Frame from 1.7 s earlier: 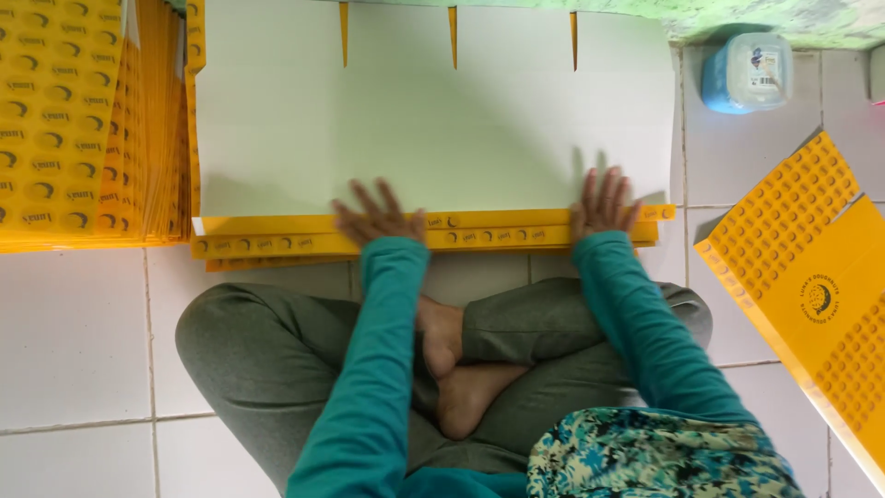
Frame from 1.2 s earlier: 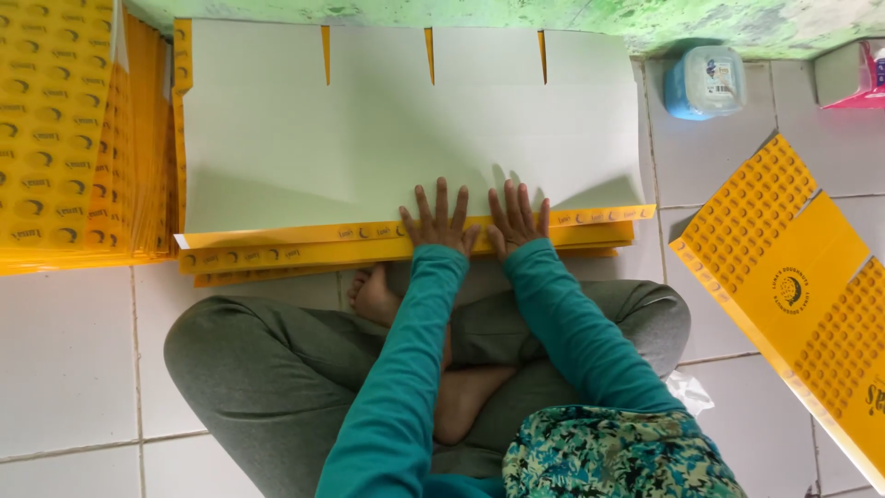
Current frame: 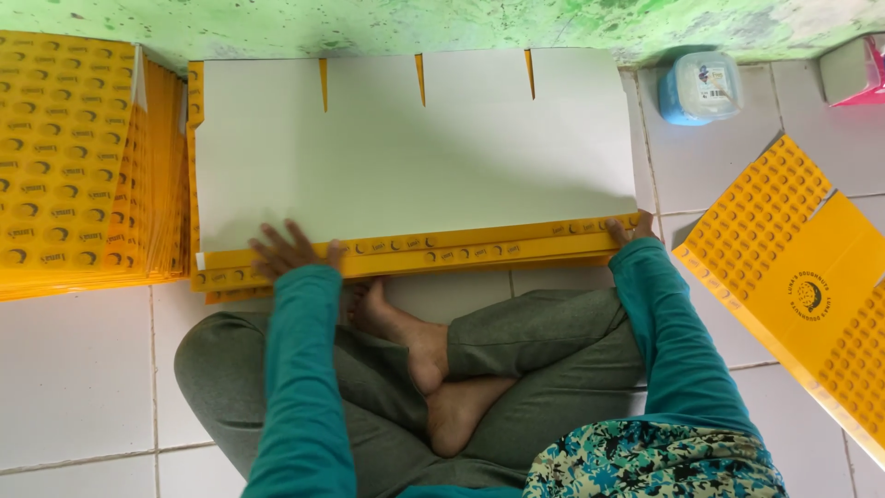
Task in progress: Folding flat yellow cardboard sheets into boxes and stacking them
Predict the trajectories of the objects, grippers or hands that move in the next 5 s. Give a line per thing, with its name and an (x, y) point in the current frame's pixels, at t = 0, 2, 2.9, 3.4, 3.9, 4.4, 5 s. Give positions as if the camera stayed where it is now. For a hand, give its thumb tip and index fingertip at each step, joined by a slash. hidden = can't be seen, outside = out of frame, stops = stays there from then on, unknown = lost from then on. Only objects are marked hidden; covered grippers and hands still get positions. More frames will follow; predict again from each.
yellow printed cardboard box sheet: (415, 152) (388, 162) (379, 162) (372, 166) (369, 163) (365, 167) (365, 172)
left hand: (337, 237)/(292, 214) (425, 204)/(435, 188) (487, 227)/(479, 194) (495, 224)/(483, 191) (505, 220)/(490, 186) (425, 247)/(420, 215) (359, 246)/(339, 218)
right hand: (603, 218)/(635, 210) (496, 243)/(475, 223) (510, 197)/(521, 160) (496, 176)/(511, 138) (510, 216)/(515, 181) (509, 249)/(513, 214) (374, 278)/(360, 245)

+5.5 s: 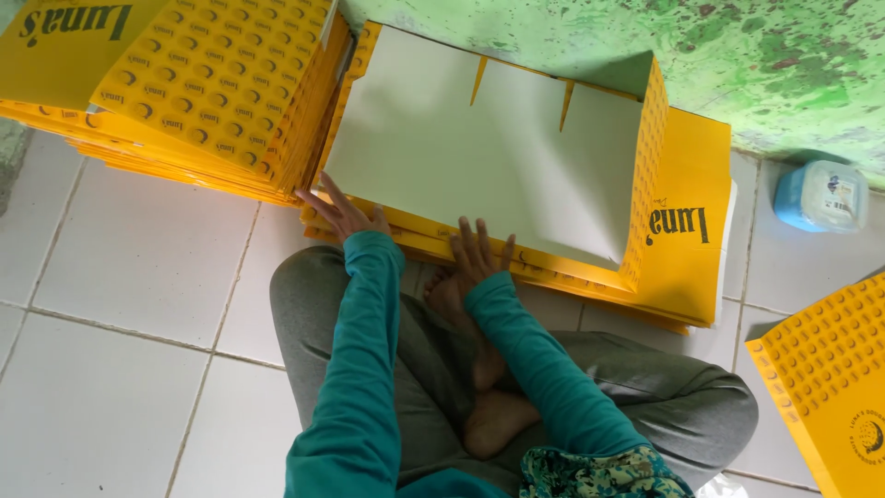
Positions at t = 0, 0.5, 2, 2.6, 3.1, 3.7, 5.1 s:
yellow printed cardboard box sheet: (484, 159) (498, 159) (546, 164) (554, 169) (556, 175) stops
left hand: (374, 206)/(319, 170) (393, 198)/(326, 188) (494, 255)/(495, 211) (489, 260)/(489, 222) (497, 259)/(492, 221) (501, 263)/(498, 228) (515, 259)/(510, 221)
right hand: (467, 266)/(450, 233) (469, 272)/(439, 235) (473, 275)/(465, 258) (482, 238)/(477, 215) (456, 158)/(466, 128) (452, 130)/(468, 101) (659, 314)/(688, 295)

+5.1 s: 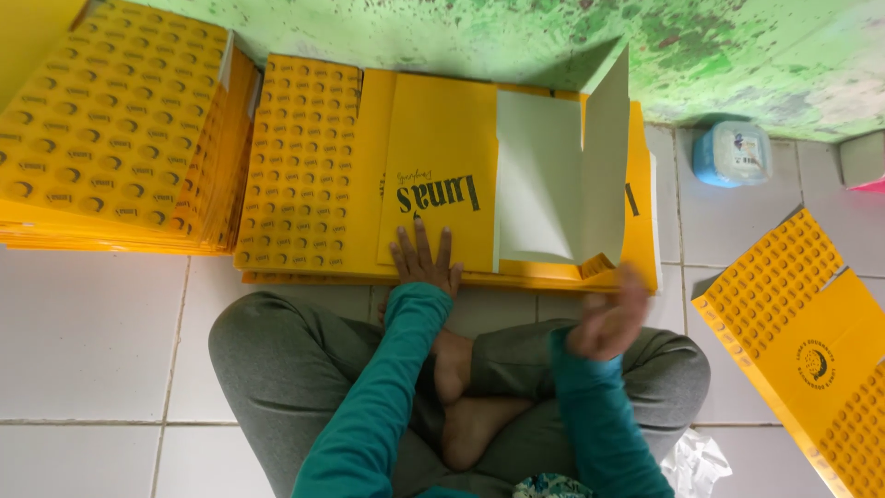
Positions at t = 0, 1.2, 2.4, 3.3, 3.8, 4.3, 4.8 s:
left hand: (460, 264)/(447, 229) (489, 271)/(492, 255) (512, 252)/(514, 220) (510, 251)/(512, 220) (450, 243)/(443, 211) (436, 246)/(421, 209) (420, 251)/(387, 224)
right hand: (592, 295)/(614, 273) (510, 275)/(510, 252) (521, 235)/(534, 204) (511, 246)/(521, 215) (485, 263)/(488, 232) (484, 262)/(492, 230) (522, 267)/(531, 244)

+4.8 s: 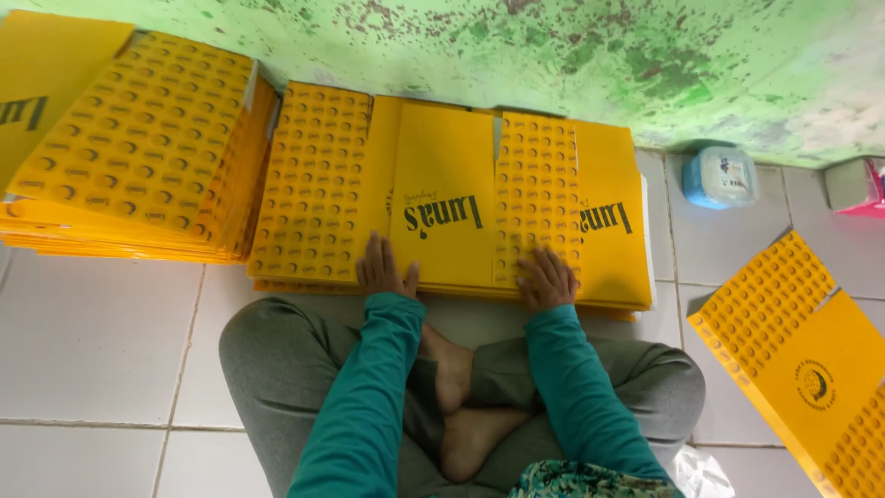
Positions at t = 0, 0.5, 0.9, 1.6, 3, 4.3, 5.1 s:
yellow printed cardboard box sheet: (484, 196) (484, 197) (483, 198) (484, 199) (484, 202) (482, 202) (495, 214)
right hand: (516, 280)/(524, 258) (524, 279)/(547, 251) (544, 274)/(548, 253) (542, 274)/(550, 254) (544, 277)/(560, 250) (544, 275)/(561, 250) (551, 279)/(578, 255)

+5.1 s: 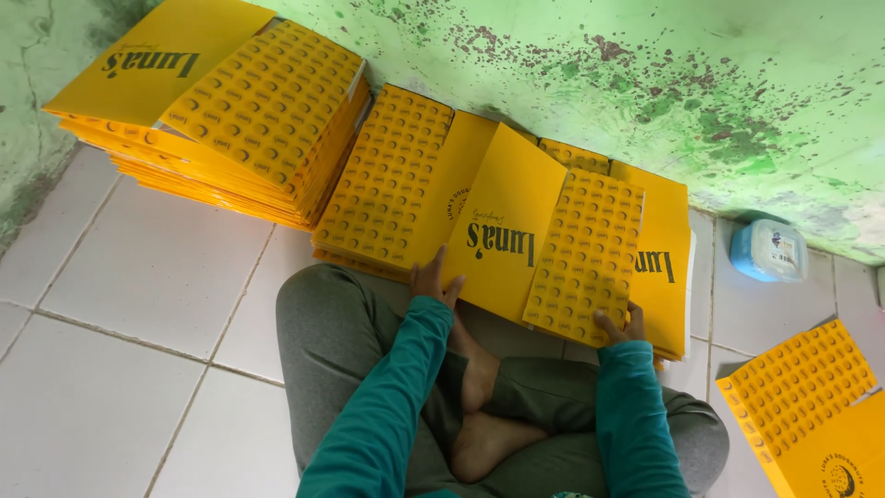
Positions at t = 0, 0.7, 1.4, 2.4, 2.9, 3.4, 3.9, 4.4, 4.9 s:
yellow printed cardboard box sheet: (546, 238) (485, 109) (214, 65) (226, 107) (234, 105) (233, 111) (241, 115) (230, 109) (206, 102)
left hand: (463, 276)/(444, 244) (233, 203)/(267, 157) (228, 172)/(155, 155) (234, 166)/(205, 142) (230, 167)/(207, 141) (233, 170)/(205, 139) (237, 177)/(216, 146) (228, 157)/(161, 168) (226, 141)/(156, 162)
right hand: (588, 311)/(618, 295) (532, 232)/(573, 190) (263, 141)/(319, 123) (281, 181)/(293, 147) (292, 183)/(305, 154) (293, 142)/(306, 112) (299, 148)/(312, 118) (292, 114)/(340, 108) (333, 146)/(359, 132)

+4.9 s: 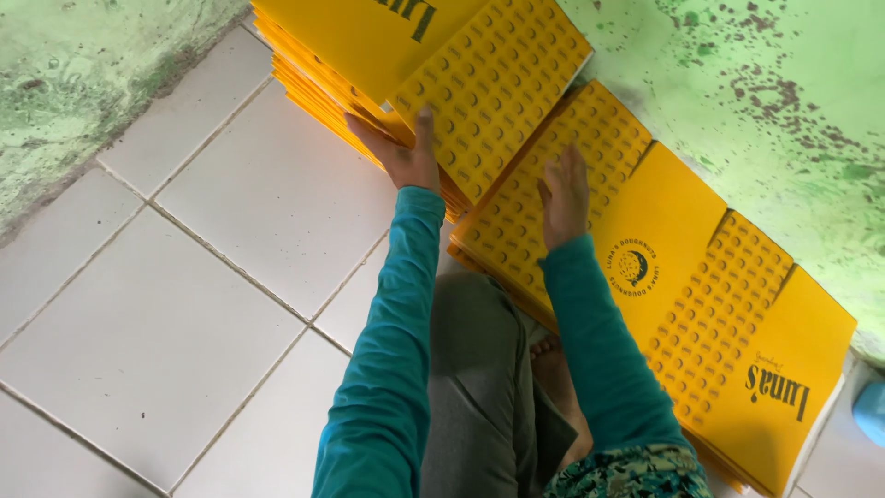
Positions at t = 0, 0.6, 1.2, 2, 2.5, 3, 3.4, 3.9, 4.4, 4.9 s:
yellow printed cardboard box sheet: (429, 55) (453, 33) stops
yellow printed cardboard box sheet: (660, 284) (660, 284) (664, 291) (681, 287) outside (872, 302) (701, 301) (667, 285) (684, 288) (687, 284)
left hand: (436, 115)/(349, 110) (559, 277)/(557, 245) (495, 181)/(516, 172) (557, 281)/(538, 242) outside/(791, 434) (714, 405)/(776, 424) (573, 324)/(583, 321) (558, 304)/(558, 295) (563, 311)/(560, 298) (583, 306)/(565, 296)
right hand: (546, 163)/(570, 148) (563, 329)/(583, 297) (566, 328)/(579, 300) (633, 332)/(631, 307) outside outside (720, 448)/(734, 457) (721, 442)/(744, 461) (653, 388)/(671, 380) (627, 338)/(631, 345)

